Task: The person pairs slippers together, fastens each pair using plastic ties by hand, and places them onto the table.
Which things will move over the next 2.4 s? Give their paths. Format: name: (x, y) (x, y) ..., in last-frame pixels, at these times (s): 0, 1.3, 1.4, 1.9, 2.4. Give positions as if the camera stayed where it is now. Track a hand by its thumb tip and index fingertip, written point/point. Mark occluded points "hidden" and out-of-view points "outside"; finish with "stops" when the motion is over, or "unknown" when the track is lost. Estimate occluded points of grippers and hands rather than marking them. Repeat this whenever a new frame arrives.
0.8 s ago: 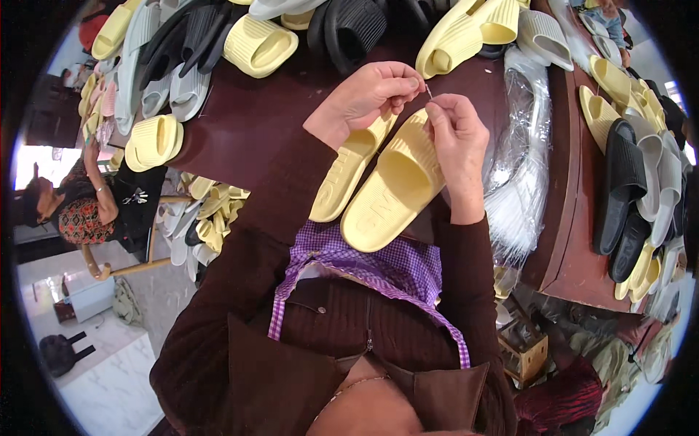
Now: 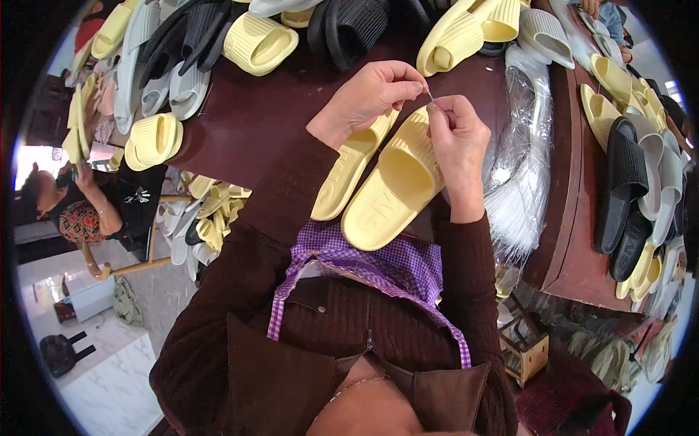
pale yellow slipper: (351, 163) (351, 163) (351, 163) (355, 144) (361, 161)
pale yellow slipper: (396, 179) (396, 179) (396, 179) (408, 175) (421, 169)
thin white plastic tie: (429, 95) (428, 83) (426, 84) (415, 91) (406, 97)
left hand: (420, 88)/(425, 88) (413, 77)/(422, 71) (393, 65)/(401, 55) (326, 117)/(329, 110) (332, 153)/(330, 136)
right hand: (434, 106)/(435, 105) (439, 99)/(439, 92) (449, 96)/(449, 87) (387, 186)/(398, 168) (389, 155)/(408, 160)

